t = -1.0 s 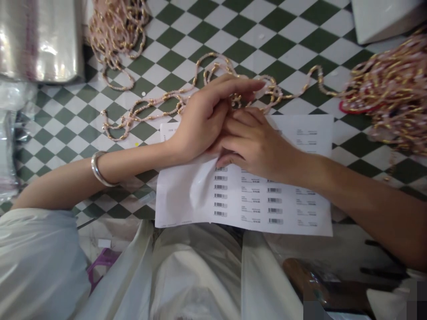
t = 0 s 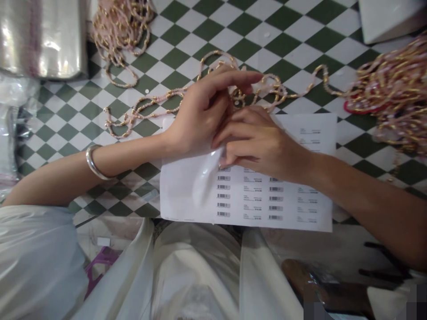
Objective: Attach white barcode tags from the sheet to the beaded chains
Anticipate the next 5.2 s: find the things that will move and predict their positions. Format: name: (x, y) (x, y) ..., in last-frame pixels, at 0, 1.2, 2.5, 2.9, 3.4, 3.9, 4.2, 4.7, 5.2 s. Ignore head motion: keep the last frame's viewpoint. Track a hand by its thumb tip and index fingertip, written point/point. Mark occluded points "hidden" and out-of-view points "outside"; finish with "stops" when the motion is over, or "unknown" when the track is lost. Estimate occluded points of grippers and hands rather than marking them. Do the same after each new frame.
white barcode label sheet: (248, 174) (223, 167) stops
small white barcode tag: hidden (276, 120) (286, 112) (280, 112) (281, 47) (335, 53) (286, 80) (268, 84) (267, 88)
pink and gold beaded chain: (237, 96) (216, 78) hidden hidden (228, 60) (236, 64) (253, 84) (252, 95) (250, 101)
left hand: (229, 93)/(270, 80) (200, 73)/(240, 37) (282, 86)/(296, 63) (285, 80)/(270, 86) (262, 59)/(281, 38) (244, 72)/(291, 6) (263, 97)/(312, 23) (261, 108)/(318, 32) (258, 114)/(307, 47)
right hand: (219, 156)/(230, 162) (292, 124)/(308, 107) (270, 105)/(299, 32) (261, 106)/(294, 21) (278, 69)/(293, 57) (315, 56)/(318, 51) (283, 77)/(290, 83) (272, 83)/(270, 89) (264, 89)/(263, 79)

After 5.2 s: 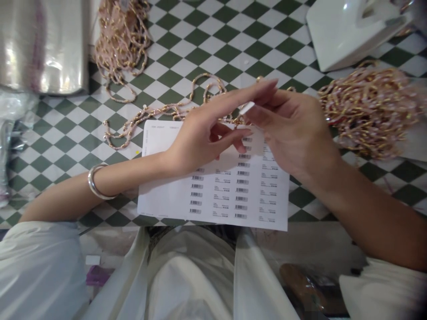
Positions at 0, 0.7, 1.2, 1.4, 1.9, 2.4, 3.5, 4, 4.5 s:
small white barcode tag: (247, 108) (246, 113) (245, 117) (240, 121) hidden hidden (243, 128) (243, 124) (243, 119)
pink and gold beaded chain: (235, 117) (234, 120) (233, 120) (230, 120) (260, 94) (262, 99) (259, 95) (260, 97) (234, 117)
left hand: (242, 128)/(274, 79) (240, 129)/(272, 81) (244, 134)/(269, 89) (242, 137)/(272, 92) (243, 128)/(275, 104) (235, 129)/(270, 114) (243, 137)/(271, 110) (244, 137)/(271, 114) (248, 129)/(272, 100)
right hand: (244, 109)/(244, 101) (244, 110)/(243, 108) (240, 110)/(240, 109) (237, 110)/(236, 111) (234, 115)/(241, 115) (237, 123)/(254, 120) (237, 119)/(251, 102) (237, 122)/(255, 112) (243, 115)/(247, 114)

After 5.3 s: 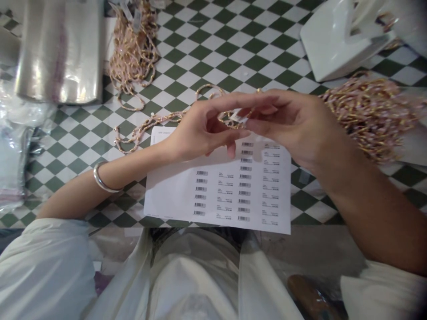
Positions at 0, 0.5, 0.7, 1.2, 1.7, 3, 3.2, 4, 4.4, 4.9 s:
small white barcode tag: (243, 119) (244, 121) (245, 120) (243, 116) (244, 120) (251, 133) (251, 132) (247, 127) (244, 128) (243, 129)
pink and gold beaded chain: (232, 122) (234, 119) (235, 117) (237, 113) (239, 116) (241, 121) (240, 122) (238, 117) (235, 117) (234, 116)
left hand: (248, 132)/(270, 97) (244, 127)/(278, 95) (242, 127)/(277, 93) (244, 122)/(288, 90) (235, 123)/(290, 96) (237, 122)/(272, 106) (238, 124)/(275, 105) (240, 120)/(257, 104) (240, 117)/(254, 102) (237, 119)/(254, 104)
right hand: (241, 122)/(240, 107) (244, 119)/(243, 110) (245, 118)/(243, 108) (245, 119)/(244, 108) (244, 119)/(246, 110) (245, 116)/(242, 116) (246, 115)/(243, 114) (244, 119)/(246, 122) (244, 119)/(246, 123) (245, 120)/(243, 124)

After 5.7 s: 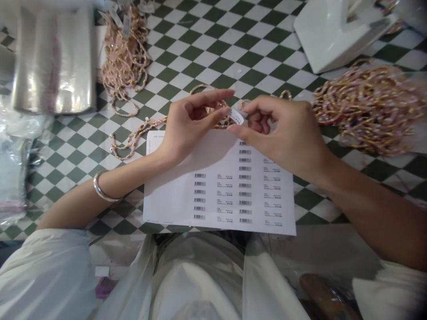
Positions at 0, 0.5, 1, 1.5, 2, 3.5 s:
small white barcode tag: (237, 116) (238, 115) (237, 112) (239, 105) (81, 12) hidden
pink and gold beaded chain: (223, 107) (221, 107) (218, 108) (207, 104) (114, 107) hidden
left hand: (231, 107)/(231, 93) (230, 106)/(232, 95) (231, 104)/(236, 97) (233, 102)/(224, 98) (88, 24)/(94, 37) (157, 119)/(156, 117)
right hand: (225, 128)/(243, 123) (231, 120)/(243, 125) (243, 110)/(248, 123) (256, 102)/(244, 111) (274, 93)/(247, 101) (226, 118)/(232, 113)

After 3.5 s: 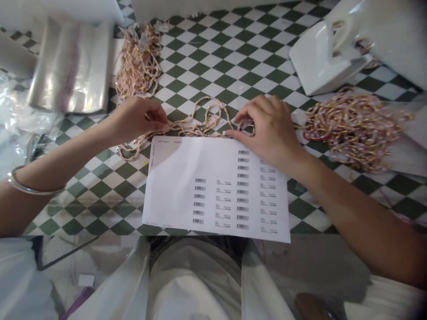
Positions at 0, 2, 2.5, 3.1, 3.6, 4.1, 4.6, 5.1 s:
pink and gold beaded chain: (195, 132) (222, 60) (213, 126) (217, 127) (220, 120) (234, 124) (242, 125) (244, 126)
left hand: (163, 123)/(162, 121) (120, 4)/outside (213, 117)/(229, 89) (219, 122)/(238, 106) (212, 115)/(220, 100) (231, 125)/(229, 114) (232, 134)/(229, 134) (231, 137)/(230, 137)
right hand: (228, 128)/(233, 124) (295, 83)/(288, 82) (215, 162)/(210, 159) (214, 152)/(212, 148) (233, 127)/(233, 130) (237, 130)/(236, 134) (230, 134)/(234, 136) (237, 135)/(234, 134)

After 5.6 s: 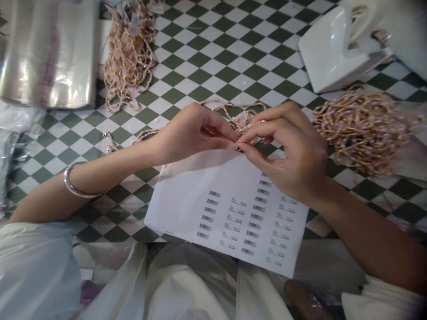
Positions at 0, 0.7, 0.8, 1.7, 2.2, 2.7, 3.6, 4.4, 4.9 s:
pink and gold beaded chain: (248, 128) (264, 134) (265, 133) (271, 109) (268, 108) (265, 111) (263, 110) (257, 121) (254, 122)
left hand: (235, 145)/(236, 143) (242, 138)/(247, 141) (240, 137)/(246, 142) (233, 129)/(233, 134) (239, 137)/(235, 145) (238, 140)/(239, 145) (236, 138)/(237, 144) (232, 140)/(234, 147) (233, 139)/(237, 145)
right hand: (241, 141)/(239, 142) (245, 144)/(237, 142) (245, 143)/(237, 141) (300, 115)/(285, 59) (384, 67)/(288, 51) (388, 74)/(290, 57) (364, 101)/(281, 62) (361, 120)/(258, 146) (358, 126)/(270, 142)

